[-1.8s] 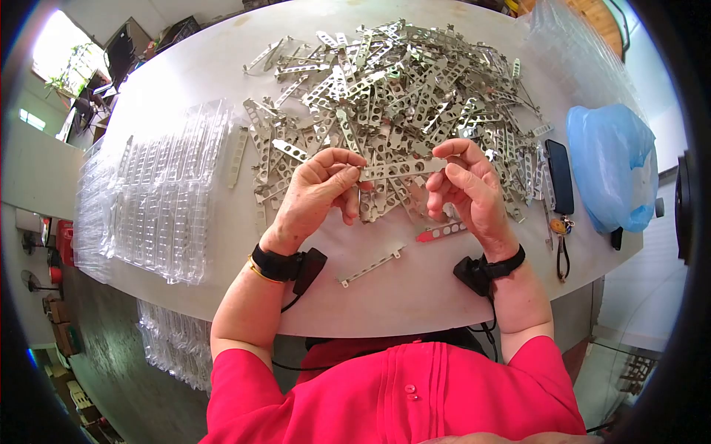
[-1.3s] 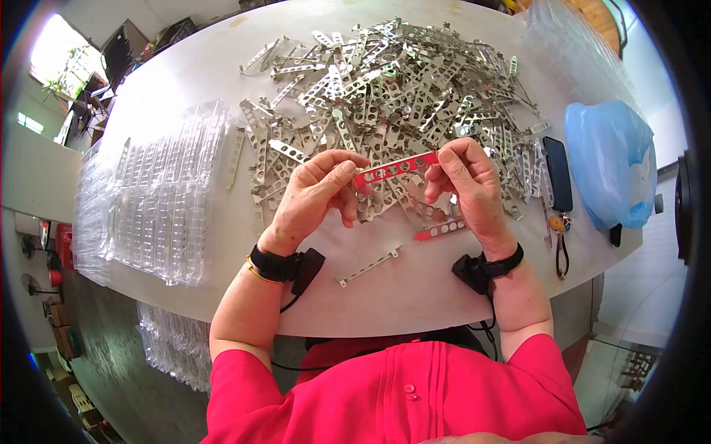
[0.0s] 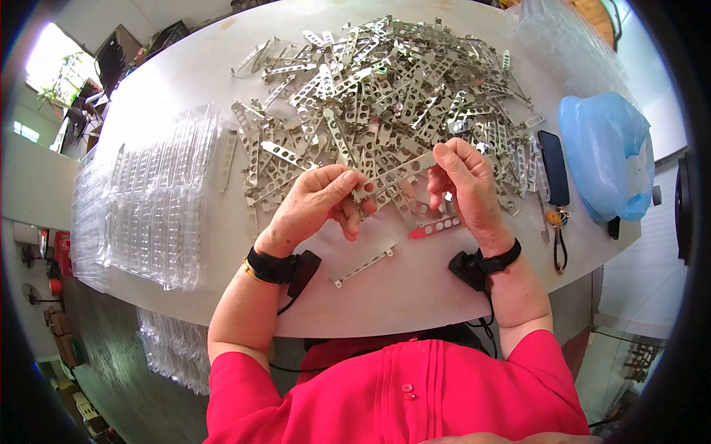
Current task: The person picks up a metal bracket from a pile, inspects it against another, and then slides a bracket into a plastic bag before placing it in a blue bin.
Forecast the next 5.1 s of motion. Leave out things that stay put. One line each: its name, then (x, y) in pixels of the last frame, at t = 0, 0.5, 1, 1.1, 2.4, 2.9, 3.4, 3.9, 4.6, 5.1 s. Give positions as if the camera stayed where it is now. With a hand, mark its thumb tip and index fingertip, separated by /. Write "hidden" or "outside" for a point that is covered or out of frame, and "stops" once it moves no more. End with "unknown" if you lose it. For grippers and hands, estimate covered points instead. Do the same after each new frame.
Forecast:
perforated metal bracket: (399, 173) (394, 167) (418, 165) (421, 162) (420, 166) (414, 188) (403, 206) (398, 210) stops
perforated metal bracket: (364, 266) (364, 266) (364, 266) (364, 266) (371, 200) (367, 197) (376, 210) stops
left hand: (352, 171)/(366, 189) (366, 189)/(369, 191) (382, 225)/(374, 217) (381, 247)/(372, 241) (379, 195)/(390, 191) (364, 182)/(372, 190) (375, 191)/(377, 208) stops
right hand: (442, 147)/(441, 171) (432, 153)/(429, 162) (440, 148)/(434, 144) (443, 146)/(434, 142) (438, 149)/(422, 136) (418, 166)/(420, 143) (405, 184)/(406, 158) (401, 191)/(400, 167) (398, 194)/(399, 172) (398, 196)/(399, 176)

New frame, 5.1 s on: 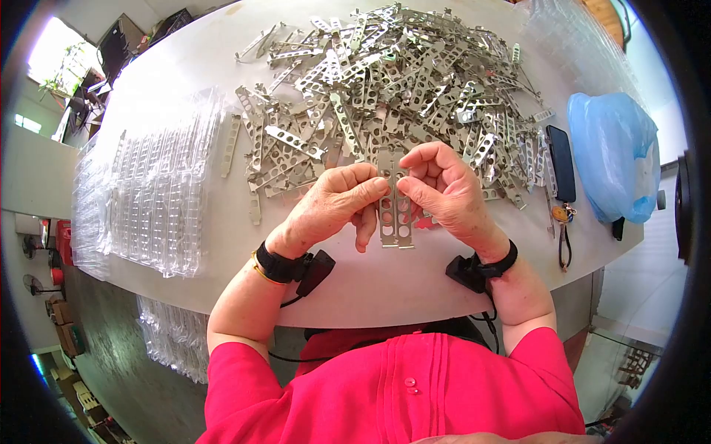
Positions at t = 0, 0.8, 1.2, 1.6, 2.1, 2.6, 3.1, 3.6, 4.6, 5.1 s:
perforated metal bracket: (403, 201) (402, 200) (404, 194) (398, 202) (391, 206) (394, 201) (384, 214) (415, 179) (406, 191) (406, 193)
perforated metal bracket: (387, 200) (387, 200) (379, 193) (389, 203) (390, 206) (393, 201) (372, 195) (376, 176) (391, 192) (391, 194)
left hand: (384, 180)/(383, 198) (383, 180)/(386, 198) (375, 171)/(378, 191) (391, 183)/(393, 198) (392, 188)/(394, 201) (389, 183)/(390, 193) (375, 168)/(372, 170) (370, 171)/(364, 142) (384, 183)/(388, 186) (385, 184)/(388, 185)
right hand: (406, 184)/(407, 163) (406, 183)/(408, 167) (409, 177)/(411, 162) (404, 179)/(401, 170) (401, 183)/(397, 183) (403, 180)/(399, 182) (397, 198)/(394, 195) (427, 157)/(423, 159) (408, 176)/(412, 173) (407, 178)/(411, 176)

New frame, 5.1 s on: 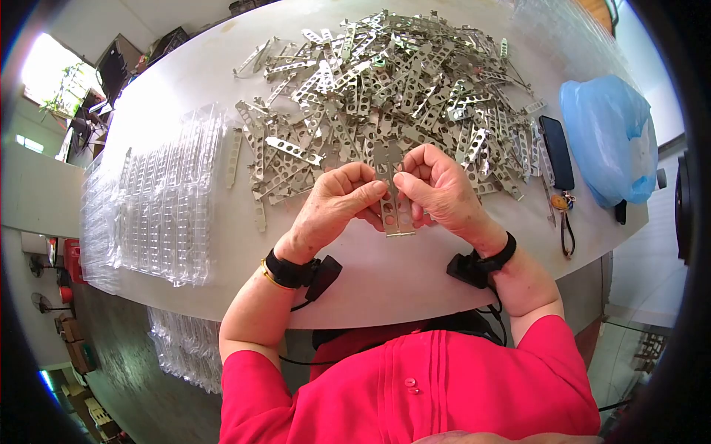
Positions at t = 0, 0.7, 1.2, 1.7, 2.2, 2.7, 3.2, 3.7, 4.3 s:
perforated metal bracket: (401, 191) (401, 192) (401, 192) (408, 183) (400, 190) (397, 195) (392, 203) (389, 205) (382, 212)
perforated metal bracket: (387, 192) (387, 192) (386, 192) (382, 189) (378, 186) (381, 192) (385, 201) (387, 203) (379, 210)
left hand: (380, 183)/(384, 185) (380, 181)/(385, 187) (381, 182)/(385, 187) (378, 179)/(368, 188) (380, 182)/(372, 177) (379, 180)/(382, 182) (379, 181)/(386, 188) (382, 181)/(387, 187) (385, 187)/(389, 197)
right hand: (401, 176)/(405, 174) (400, 178)/(405, 175) (399, 178)/(404, 176) (407, 168)/(412, 166) (401, 175)/(406, 172) (401, 177)/(403, 177) (395, 181)/(400, 187) (392, 183)/(400, 194) (399, 178)/(402, 180)

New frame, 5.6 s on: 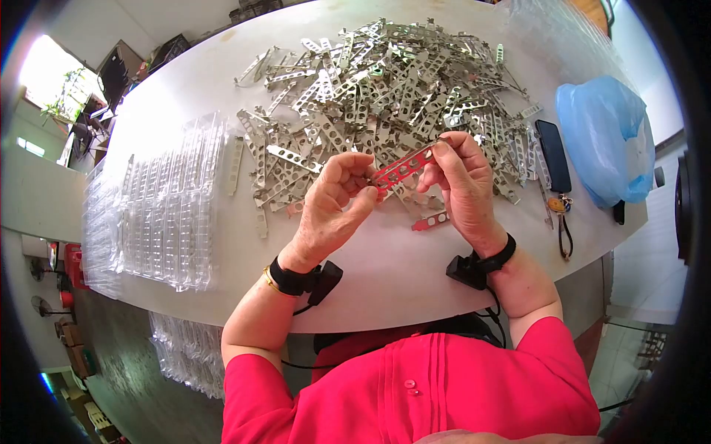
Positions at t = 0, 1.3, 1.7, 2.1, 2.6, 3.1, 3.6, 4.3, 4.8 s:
perforated metal bracket: (404, 168) (390, 173) (393, 175) (392, 184) (399, 175) (377, 173) stops
perforated metal bracket: (402, 164) (389, 171) (392, 172) (391, 183) (398, 175) (378, 172) stops
left hand: (373, 192)/(370, 158) (366, 184)/(365, 173) (368, 189)/(367, 178) (379, 196)/(377, 183) (373, 192)/(376, 189) (370, 185)/(371, 189) (370, 184)/(374, 188) (370, 184)/(373, 184) (368, 181)/(371, 183)
right hand: (441, 147)/(435, 145) (408, 172)/(409, 163) (409, 173)/(415, 163) (399, 189)/(404, 178) (426, 172)/(431, 153) (615, 119)/(612, 113) (613, 130)/(611, 142) (611, 139)/(610, 147) (647, 121)/(643, 126)

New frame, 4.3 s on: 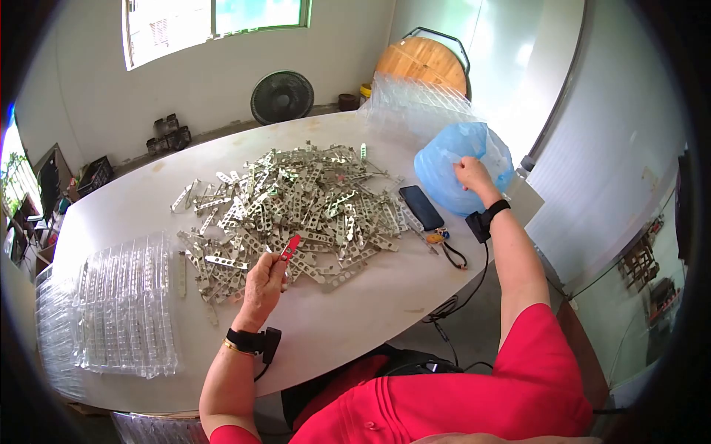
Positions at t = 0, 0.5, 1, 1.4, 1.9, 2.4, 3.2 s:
perforated metal bracket: (286, 255) (283, 255) (280, 270) (268, 253) stops
perforated metal bracket: (286, 254) (283, 254) (280, 269) (268, 252) stops
small clear plastic bag: hidden (459, 130) (360, 163) (286, 199) (292, 227) (294, 233) (299, 222)
left hand: (283, 263)/(285, 263) (281, 261)/(284, 263) (277, 259)/(285, 259) (262, 254)/(269, 249) (261, 253)/(269, 255) (265, 256)/(271, 259) (257, 252)/(264, 252)
right hand: (454, 168)/(459, 173) (468, 136)/(468, 141) (379, 148)/(375, 154) (305, 189)/(302, 196) (307, 205)/(302, 210) (320, 212)/(317, 206) (332, 199)/(330, 201)

